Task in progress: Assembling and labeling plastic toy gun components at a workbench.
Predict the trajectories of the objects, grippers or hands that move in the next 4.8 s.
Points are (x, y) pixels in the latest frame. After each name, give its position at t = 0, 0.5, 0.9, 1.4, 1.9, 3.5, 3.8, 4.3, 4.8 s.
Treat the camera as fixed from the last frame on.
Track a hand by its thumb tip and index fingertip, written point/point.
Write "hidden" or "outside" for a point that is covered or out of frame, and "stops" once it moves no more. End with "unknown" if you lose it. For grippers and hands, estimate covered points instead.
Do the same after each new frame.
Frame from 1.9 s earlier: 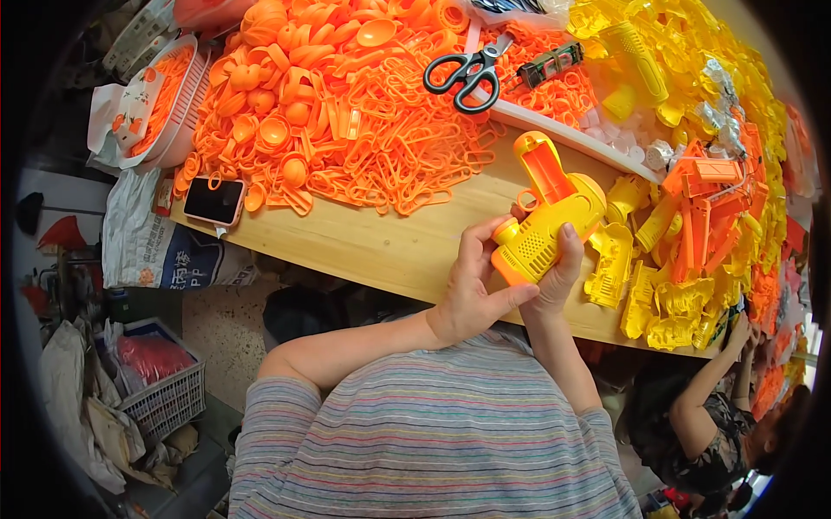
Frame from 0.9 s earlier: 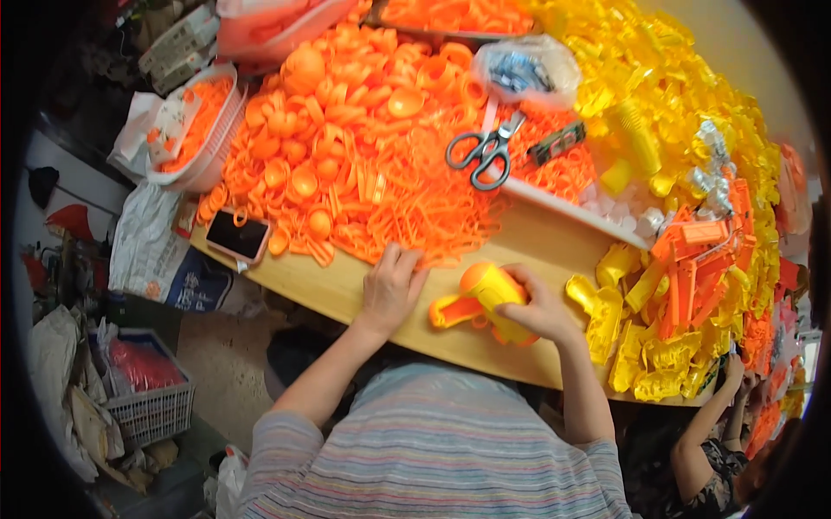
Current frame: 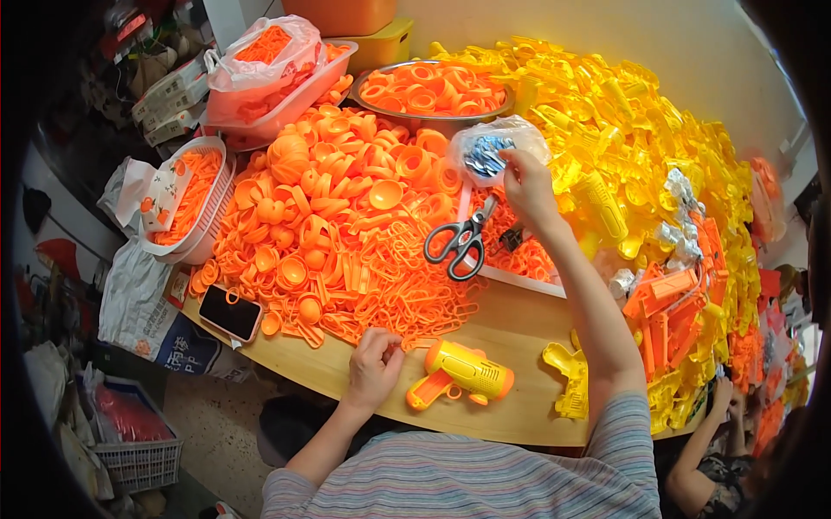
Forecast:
small blue printed label: hidden hidden hidden (513, 171) (471, 379) (468, 364) stops
orange oval label frame: (415, 344) (411, 343) (408, 340) (382, 327) (438, 322) (468, 366) stops
left hand: (398, 349)/(398, 342) (394, 345)/(393, 337) (394, 346)/(393, 334) (382, 324)/(381, 315) (420, 326)/(424, 318) (447, 363)/(456, 352) stops
right hand: (501, 170)/(497, 156) (506, 161)/(511, 163) (508, 162)/(512, 162) (509, 191)/(504, 192) (487, 378)/(477, 381) (490, 364)/(486, 354) (487, 367)/(480, 355) stops

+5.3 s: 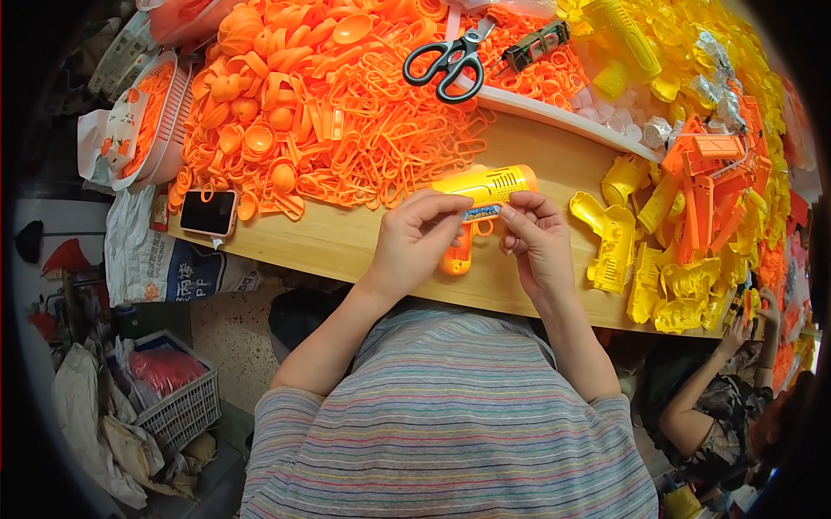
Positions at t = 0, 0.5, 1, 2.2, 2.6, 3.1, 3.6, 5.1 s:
yellow and orange toy gun: (483, 191) (483, 195) (481, 197) (482, 216) (479, 218) (520, 227) (495, 224) (481, 228)
small blue printed label: (482, 213) (474, 195) (477, 200) (484, 219) (480, 220) (495, 233) hidden hidden
orange oval label frame: (482, 217) (474, 199) hidden (484, 222) (481, 224) (495, 237) hidden hidden
left hand: (461, 222)/(469, 201) (459, 207)/(469, 186) (462, 211)/(474, 192) (470, 217)/(468, 199) (471, 228)/(467, 199) (476, 238)/(471, 214) (412, 192)/(397, 197) (437, 157)/(440, 144)
right hand: (507, 209)/(511, 197) (503, 193)/(507, 166) (494, 199)/(500, 184) (498, 216)/(512, 202) (499, 217)/(511, 202) (557, 238)/(561, 182) (436, 260)/(428, 227) (482, 159)/(476, 151)

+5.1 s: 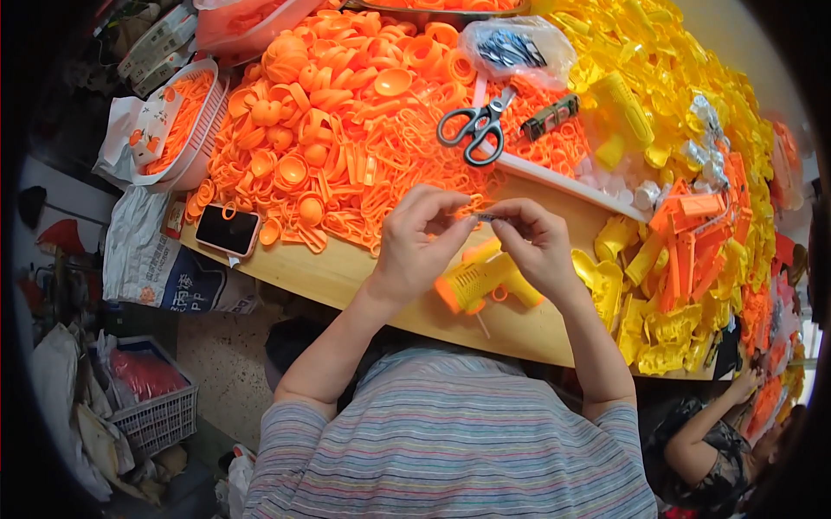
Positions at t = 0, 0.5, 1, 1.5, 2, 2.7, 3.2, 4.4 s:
small blue printed label: (484, 215) (506, 254) (504, 255) (500, 263) (502, 263) (509, 259) hidden (481, 268)
orange oval label frame: (467, 208) (478, 231) (501, 264) (499, 267) (501, 267) (509, 262) (503, 252) (481, 271)
left hand: (458, 214)/(462, 203) (466, 237)/(470, 225) (479, 256)/(486, 247) (476, 257)/(485, 246) (479, 258)/(488, 247) (491, 267)/(493, 241) (498, 261)/(508, 252) (464, 271)/(468, 257)
right hand: (496, 219)/(491, 211) (522, 254)/(516, 250) (525, 262)/(518, 248) (522, 266)/(511, 251) (525, 269)/(512, 250) (525, 266)/(538, 251) (507, 283)/(530, 266) (495, 261)/(506, 251)

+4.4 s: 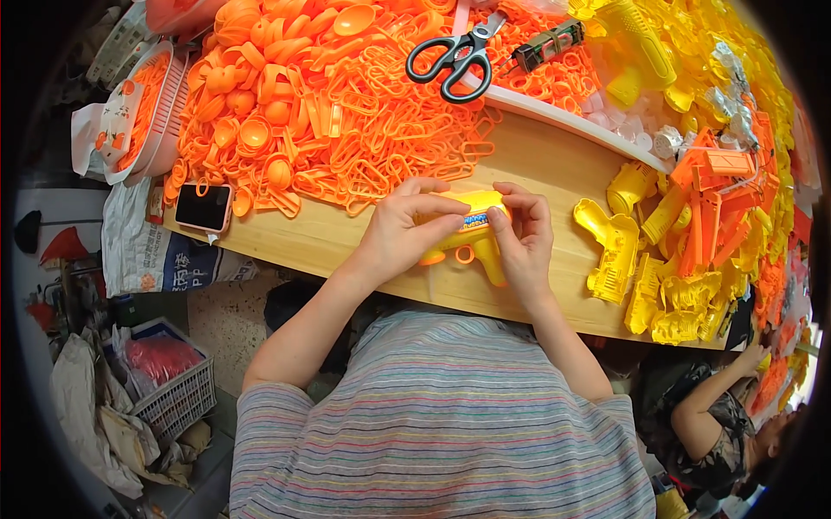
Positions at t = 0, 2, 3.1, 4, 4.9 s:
left hand: (454, 225)/(460, 208) (334, 231)/(334, 219) (334, 236)/(331, 220) (275, 258)/(280, 253) unknown
right hand: (491, 212)/(504, 200) (502, 233)/(504, 225) (492, 228)/(497, 217) (485, 241)/(496, 229) (475, 242)/(482, 228)

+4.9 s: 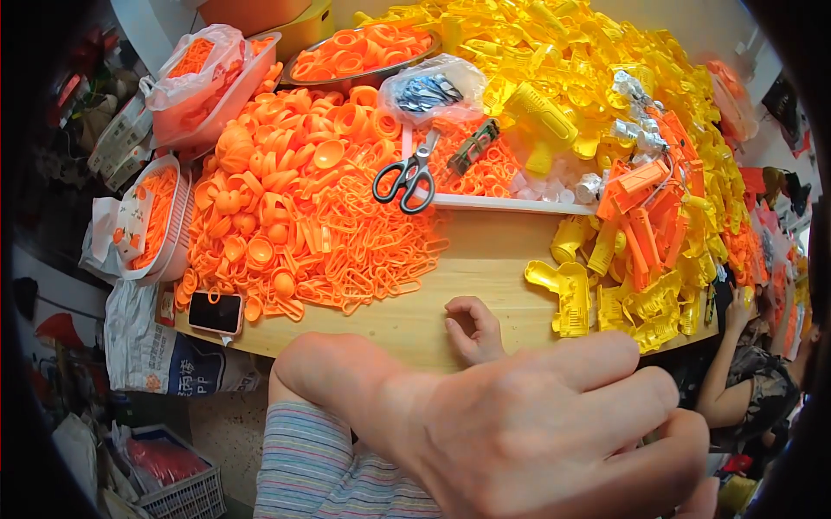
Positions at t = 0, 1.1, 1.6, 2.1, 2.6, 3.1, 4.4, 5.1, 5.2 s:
yellow toy gun shell half: (541, 119) (537, 114) (509, 305) (473, 296) (471, 291) (480, 293) (474, 296) stops
silver motor unit wired to orange battery holder: hidden (638, 181) (638, 181) (634, 184) (627, 181) (635, 165) (534, 220) stops
left hand: (662, 454)/(670, 434) (480, 148)/(477, 111) (485, 327)/(502, 299) (464, 347)/(476, 337) (466, 346)/(475, 334) (481, 307)/(493, 293) (414, 331)/(422, 323) stops
right hand: (449, 321)/(452, 309) (535, 139)/(559, 100) (497, 330)/(523, 285) (661, 153)/(669, 138) (658, 132)/(663, 129) (689, 112)/(673, 95) outside outside outside

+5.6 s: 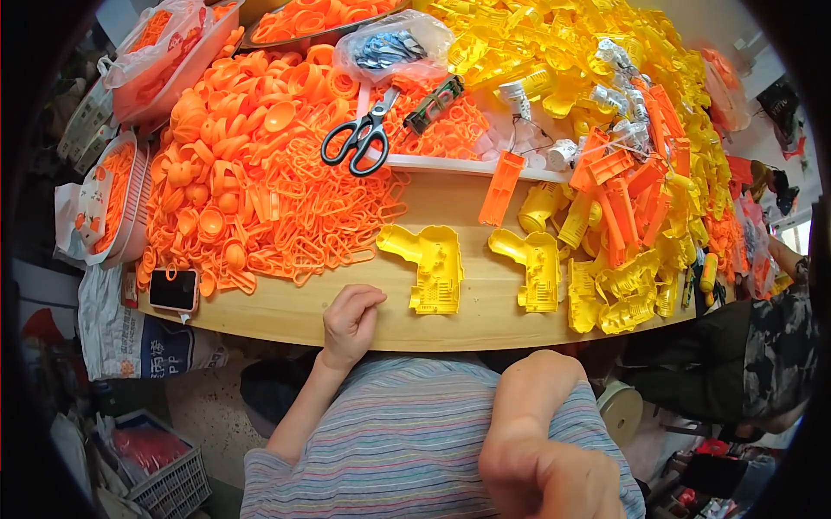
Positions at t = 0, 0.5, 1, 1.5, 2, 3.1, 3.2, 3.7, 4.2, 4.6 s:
silver motor unit wired to orange battery holder: (503, 184) (503, 184) (501, 181) (543, 120) (471, 256) (486, 277) (486, 280) (487, 296) (493, 297) (493, 304)
left hand: (372, 302)/(380, 298) (371, 301)/(380, 296) (372, 300)/(380, 295) (497, 199)/(480, 147) (451, 231)/(467, 195) (437, 307)/(428, 289) (437, 306)/(429, 300) (433, 298)/(439, 314) (465, 322)/(460, 306) (454, 301)/(469, 282)
right hand: outside (540, 78)/(547, 56) (520, 96)/(519, 78) (577, 93)/(589, 78) (490, 291)/(469, 251) (525, 242)/(490, 255) (521, 243)/(489, 259) (518, 254)/(489, 274) (524, 257)/(501, 275) (513, 261)/(492, 282)

